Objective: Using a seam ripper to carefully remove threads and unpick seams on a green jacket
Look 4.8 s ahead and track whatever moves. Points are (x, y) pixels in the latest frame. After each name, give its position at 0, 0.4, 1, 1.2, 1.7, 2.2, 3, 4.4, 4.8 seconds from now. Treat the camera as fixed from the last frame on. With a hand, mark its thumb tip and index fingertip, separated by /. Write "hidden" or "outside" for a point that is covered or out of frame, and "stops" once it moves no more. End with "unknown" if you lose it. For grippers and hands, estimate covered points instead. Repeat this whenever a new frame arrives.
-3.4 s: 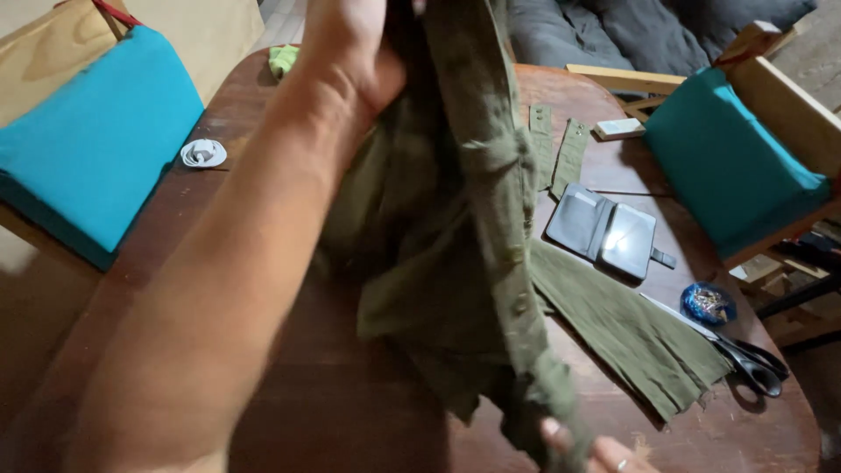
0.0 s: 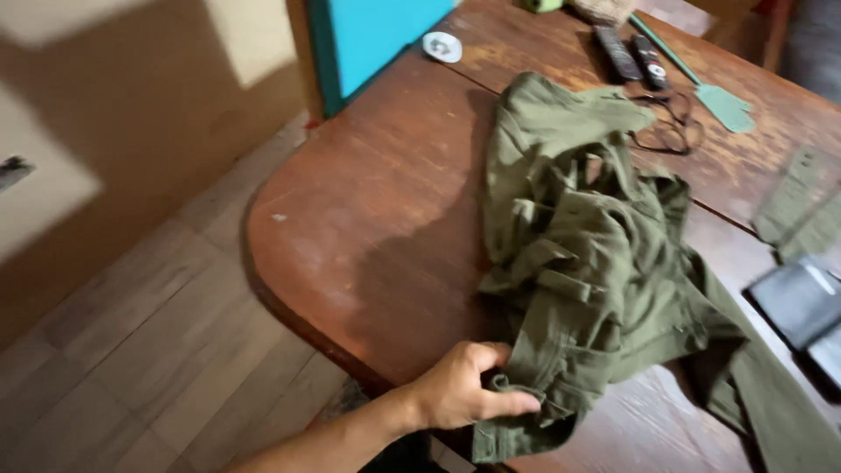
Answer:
olive green jacket: (591, 263) (594, 236) (613, 217) (625, 216) (704, 99) (629, 272) (618, 273) (620, 262) (622, 263)
blue-handled thread snips: hidden hidden (745, 269) (750, 231) outside (582, 390) (634, 262) (594, 319) (600, 326)
left hand: (532, 406)/(531, 380) (542, 243)/(551, 236) (585, 106)/(603, 94) (615, 44)/(650, 45) outside (634, 229)/(638, 239) (578, 289)/(579, 274) (547, 288)/(521, 286) (548, 290)/(526, 285)

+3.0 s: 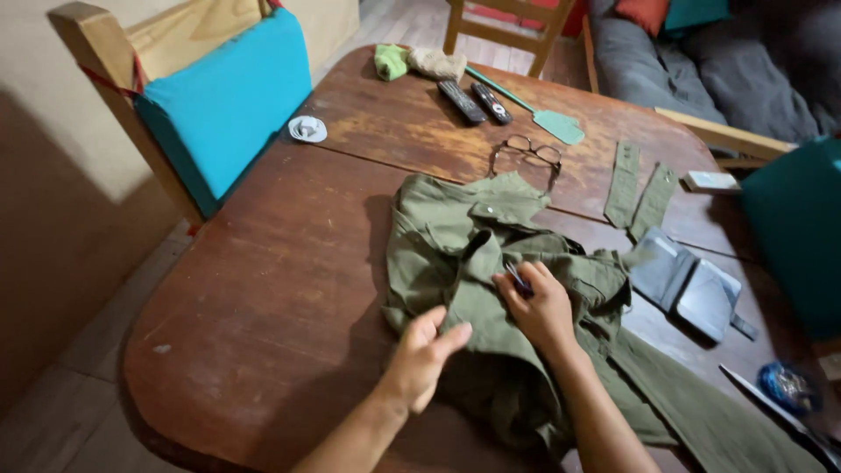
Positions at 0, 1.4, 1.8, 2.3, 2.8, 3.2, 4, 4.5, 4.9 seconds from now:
blue-handled thread snips: (519, 280) (496, 345) (503, 350) (502, 349) (502, 342) (501, 350) (495, 346) stops
left hand: (472, 324)/(474, 306) (448, 331)/(424, 335) (449, 332)/(429, 333) (449, 333)/(430, 333) (464, 324)/(460, 336) (461, 322)/(463, 333) (459, 325)/(460, 335) (460, 327)/(465, 327) (455, 322)/(463, 322)
right hand: (496, 274)/(516, 286) (482, 347)/(491, 367) (480, 347)/(493, 366) (480, 347)/(494, 368) (487, 342)/(499, 364) (481, 347)/(494, 371) (477, 344)/(492, 372) (475, 340)/(487, 370) (477, 342)/(487, 368)

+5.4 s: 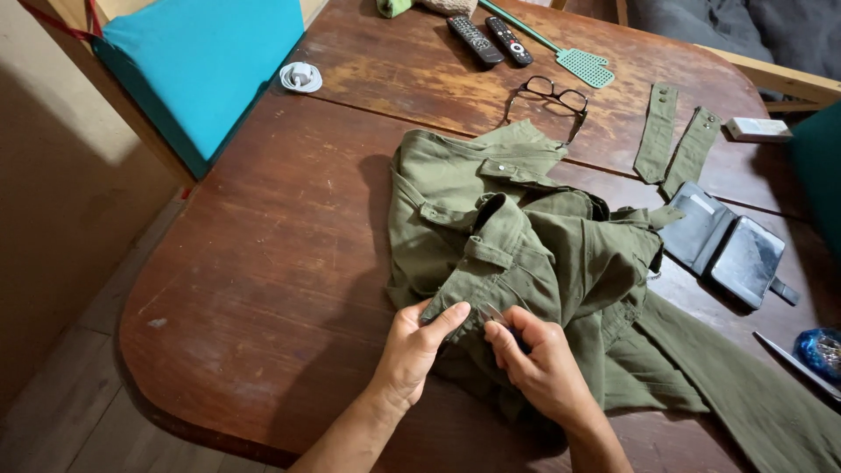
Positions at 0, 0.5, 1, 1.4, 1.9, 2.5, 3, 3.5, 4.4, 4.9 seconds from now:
blue-handled thread snips: (510, 331) (511, 332) (506, 329) (501, 318) (508, 329) (514, 312) (513, 309) (524, 321) (524, 372) (550, 394)
left hand: (466, 305)/(473, 309) (467, 305)/(473, 308) (472, 311)/(478, 306) (473, 316)/(479, 304) (483, 309)/(485, 307) (483, 316)/(486, 309) (478, 313)/(483, 304) (471, 307)/(466, 290) (497, 298)/(480, 269) (493, 322)/(486, 320)
right hand: (488, 326)/(503, 357) (485, 328)/(501, 353) (489, 321)/(496, 348) (493, 317)/(489, 337) (491, 319)/(500, 343) (502, 305)/(509, 331) (496, 303)/(508, 330) (495, 306)/(509, 330) (499, 386)/(501, 365) (523, 410)/(530, 391)

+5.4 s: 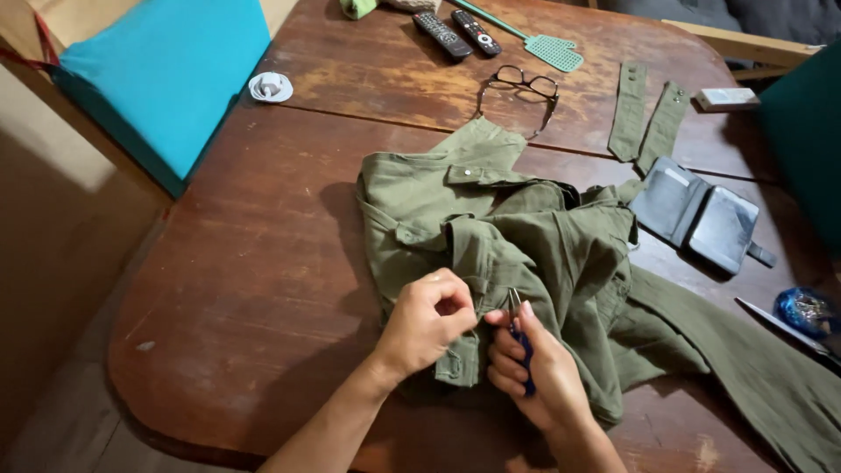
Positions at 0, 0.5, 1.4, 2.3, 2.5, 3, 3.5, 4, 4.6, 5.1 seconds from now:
blue-handled thread snips: (520, 339) (501, 348) (496, 349) (492, 348) (492, 349) (497, 349) (503, 351) (494, 350) stops
right hand: (524, 305)/(489, 320) (502, 326)/(486, 346) (495, 325)/(481, 347) (491, 325)/(481, 346) (491, 327)/(481, 348) (497, 325)/(486, 345) (502, 326)/(493, 347) (493, 326)/(483, 352) (489, 328)/(478, 353) (490, 328)/(484, 352)

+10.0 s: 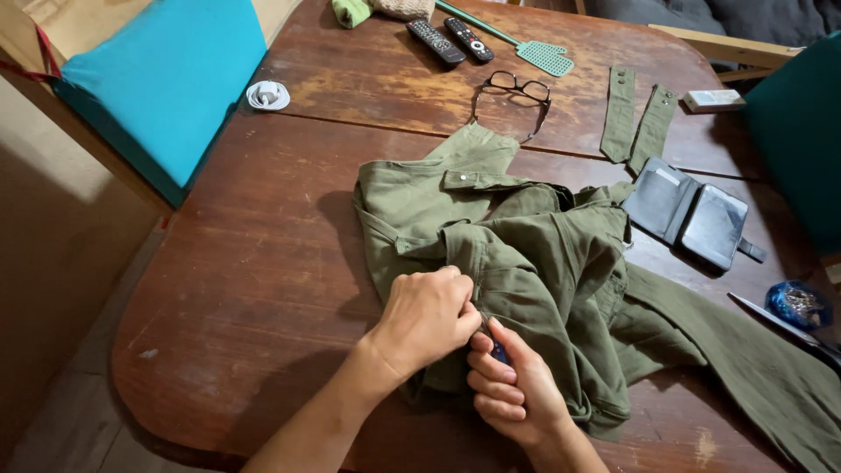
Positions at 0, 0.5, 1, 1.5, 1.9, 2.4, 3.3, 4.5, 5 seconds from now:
blue-handled thread snips: (497, 347) (496, 356) (486, 348) (488, 346) (492, 349) (518, 333) (523, 382) (446, 221) (723, 217)
left hand: (468, 304)/(455, 308) (461, 311)/(454, 320) (459, 310)/(452, 323) (459, 310)/(452, 322) (462, 310)/(453, 320) (477, 317)/(455, 311) (463, 304)/(458, 307) (535, 372)/(507, 336) (408, 274)/(411, 269)
right hand: (492, 322)/(486, 345) (492, 330)/(484, 359) (482, 321)/(476, 344) (482, 320)/(480, 346) (488, 320)/(481, 346) (517, 311)/(505, 338) (488, 392)/(516, 386) (439, 246)/(455, 219) (694, 237)/(692, 208)

